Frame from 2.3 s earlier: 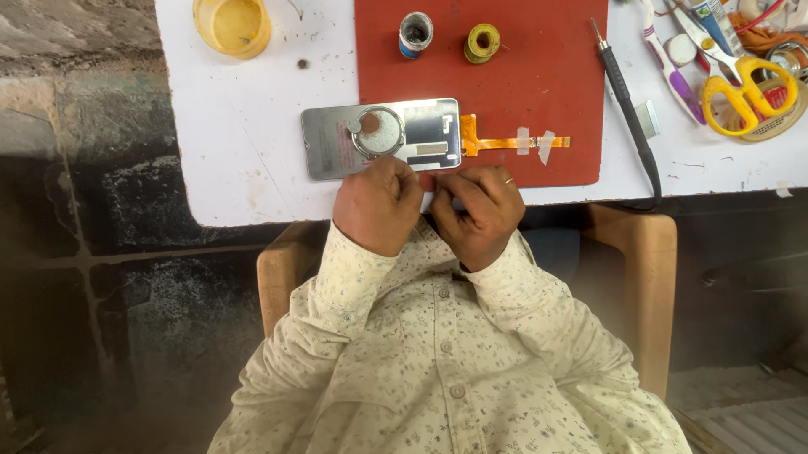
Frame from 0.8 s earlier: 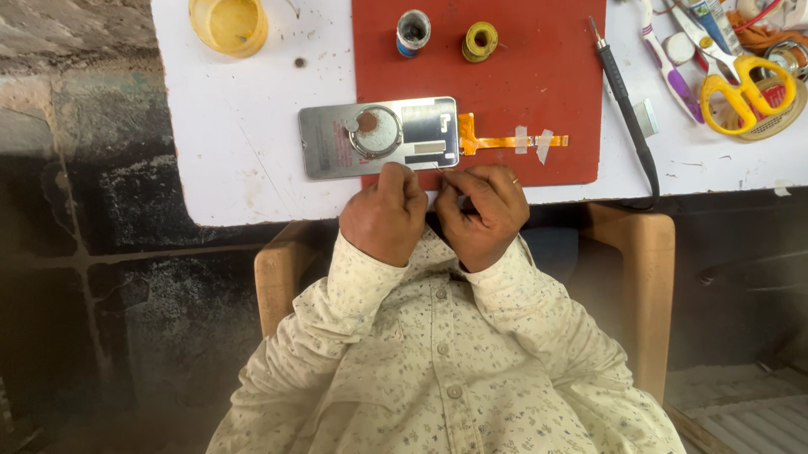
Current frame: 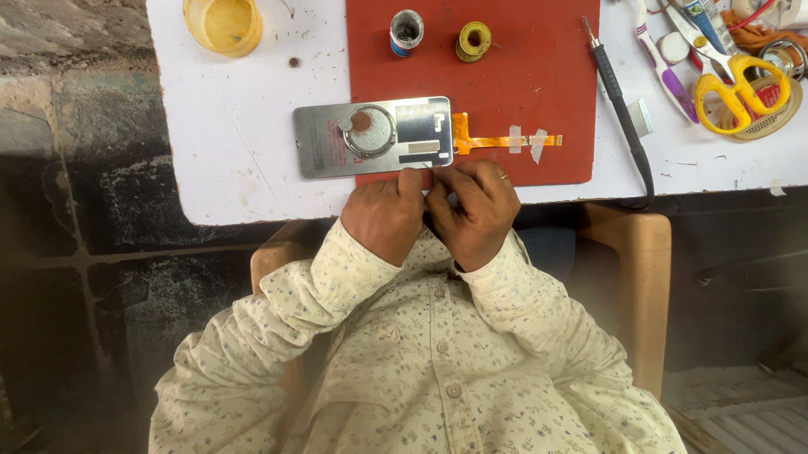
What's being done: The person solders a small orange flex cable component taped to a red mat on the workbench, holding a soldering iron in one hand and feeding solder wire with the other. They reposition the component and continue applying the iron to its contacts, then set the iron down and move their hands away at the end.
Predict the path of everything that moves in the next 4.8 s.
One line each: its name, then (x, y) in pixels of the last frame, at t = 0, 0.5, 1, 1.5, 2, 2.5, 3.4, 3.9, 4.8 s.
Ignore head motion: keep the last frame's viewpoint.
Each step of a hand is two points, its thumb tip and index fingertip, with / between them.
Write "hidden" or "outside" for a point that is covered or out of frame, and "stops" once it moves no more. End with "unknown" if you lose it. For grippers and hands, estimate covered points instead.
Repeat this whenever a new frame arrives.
dark grey soldering iron: (619, 106) (619, 106) (619, 106) (619, 106) (619, 106) (619, 106) (589, 135) (677, 209) (653, 101)
left hand: (414, 190)/(409, 192) (413, 191)/(409, 191) (416, 191)/(406, 196) (411, 187)/(402, 189) (468, 146)/(461, 141) (500, 170)/(497, 168) (616, 185)/(618, 182) (610, 243)/(610, 244) (466, 121)/(462, 119)
right hand: (441, 183)/(440, 169) (443, 178)/(442, 166) (443, 178)/(442, 167) (501, 151)/(507, 143) (540, 45)/(545, 34) (621, 150)/(648, 133) (599, 250)/(601, 250) (748, 252)/(676, 178) (663, 102)/(647, 81)

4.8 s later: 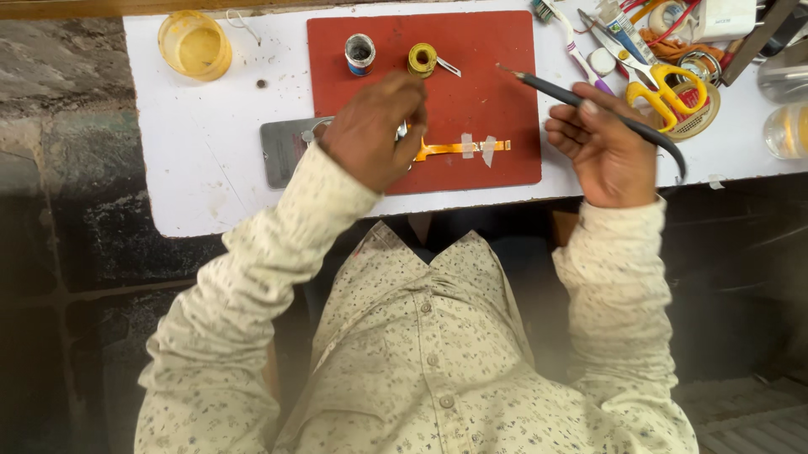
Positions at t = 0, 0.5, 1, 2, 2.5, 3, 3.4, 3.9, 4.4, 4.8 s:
dark grey soldering iron: (593, 108) (622, 104) (519, 50) (461, 37) (524, 28) (553, 67) (561, 128) (552, 125) stops
yellow solder wire spool: (422, 59) (428, 53) (455, 74) (390, 46) (400, 67) (413, 75) (422, 81) stops
silver scalpel blade: (448, 67) (448, 67) (444, 66) (437, 65) (472, 74) (506, 82) stops
left hand: (417, 126)/(413, 124) (431, 79)/(437, 74) (443, 101)/(450, 88) (361, 83)/(373, 73) (373, 100)/(382, 92) (398, 105)/(403, 103) (429, 172)/(431, 160) (443, 150)/(443, 148) (442, 144)/(445, 141) (440, 143)/(442, 141)
right hand: (595, 105)/(580, 89) (607, 96)/(596, 81) (472, 86)/(493, 76) (458, 82)/(452, 67) (504, 68)/(508, 68) (512, 91)/(530, 92) (557, 127)/(550, 101) (545, 111)/(539, 108) (539, 110)/(534, 108) (537, 106)/(530, 108)

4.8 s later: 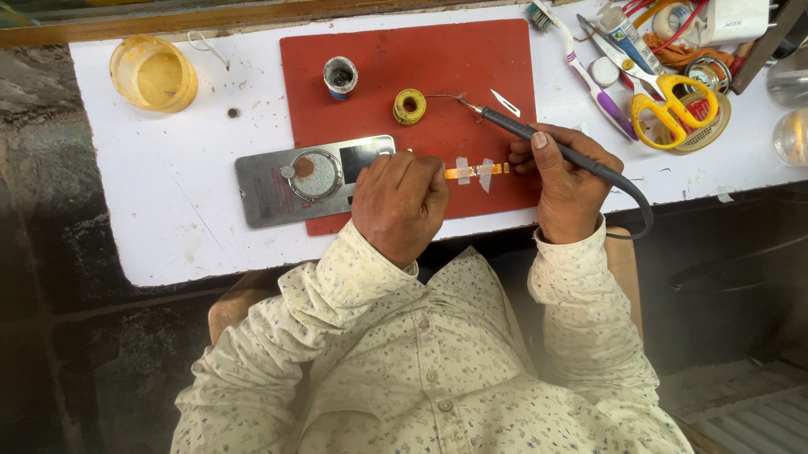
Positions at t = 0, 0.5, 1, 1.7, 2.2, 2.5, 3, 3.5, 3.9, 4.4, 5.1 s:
dark grey soldering iron: (547, 143) (600, 147) (609, 154) stops
left hand: (433, 173)/(436, 171) (450, 158)/(446, 157) (456, 134)/(453, 132) (452, 129)/(448, 132) (457, 129)/(449, 131) (453, 129)/(447, 130) (454, 128)/(450, 131) (455, 131)/(451, 133) (449, 129)/(447, 133) (451, 126)/(445, 130) (458, 128)/(454, 131)
right hand: (537, 130)/(529, 129) (621, 142)/(605, 137) (627, 148)/(614, 143) (623, 151)/(613, 143) stops

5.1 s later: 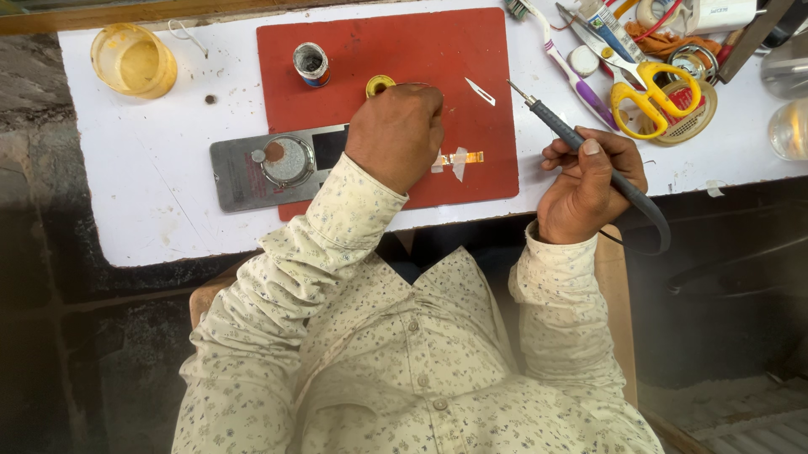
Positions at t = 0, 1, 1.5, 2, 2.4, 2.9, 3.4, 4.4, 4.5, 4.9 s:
dark grey soldering iron: (585, 146) (583, 147) (584, 147) (558, 182) (456, 249) (432, 258) stops
left hand: (432, 117)/(428, 119) (433, 115)/(426, 119) (427, 123)/(422, 127) (345, 202)/(340, 199) (331, 210)/(325, 205) (331, 212)/(328, 204) stops
right hand: (595, 141)/(587, 135) (594, 141)/(588, 135) (596, 143)/(587, 135) (570, 183)/(554, 158) (422, 238)/(431, 223) (397, 240)/(408, 227) (392, 239)/(402, 226) stops

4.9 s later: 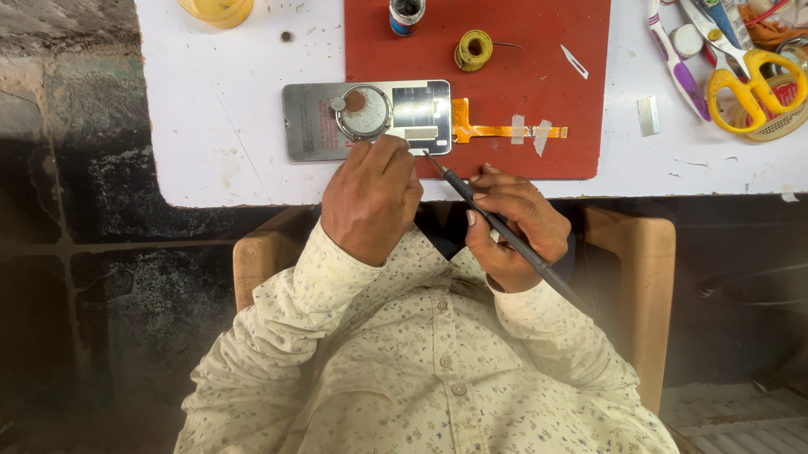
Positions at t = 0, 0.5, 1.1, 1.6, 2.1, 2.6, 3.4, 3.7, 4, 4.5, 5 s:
dark grey soldering iron: (508, 233) (507, 233) (504, 234) (505, 233) (504, 234) (563, 185) (613, 121) (605, 117) (606, 117) (608, 124) (515, 233)
right hand: (466, 208)/(478, 196) (467, 209)/(481, 197) (466, 209)/(478, 195) (466, 209)/(476, 196) (466, 209)/(477, 199) (565, 174)/(544, 181) (588, 90)/(595, 87) (577, 87)/(584, 87) (579, 87)/(585, 86) (587, 103)/(591, 99) (479, 214)/(492, 200)

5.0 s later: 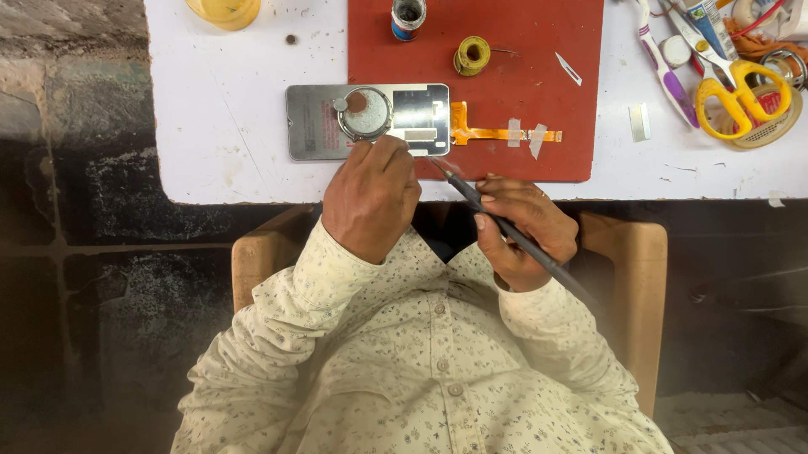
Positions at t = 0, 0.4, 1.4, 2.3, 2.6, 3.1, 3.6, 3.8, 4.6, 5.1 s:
dark grey soldering iron: (511, 232) (508, 233) (507, 234) (509, 232) (548, 223) (636, 227) (633, 227) (623, 223) (599, 215) (596, 216)
left hand: (406, 174)/(408, 163) (405, 175)/(408, 162) (407, 174)/(409, 163) (406, 175)/(408, 164) (404, 175)/(405, 168) (437, 164)/(436, 159) (499, 141)/(504, 134) (500, 147)/(510, 134) (508, 145)/(516, 135) (508, 145)/(517, 134)
right hand: (476, 213)/(489, 200) (470, 210)/(482, 198) (468, 208)/(479, 196) (470, 209)/(481, 198) (524, 204)/(533, 193) (643, 224)/(643, 210) (624, 217)/(632, 197) (597, 203)/(616, 192) (574, 192)/(592, 184) (570, 190)/(585, 185)

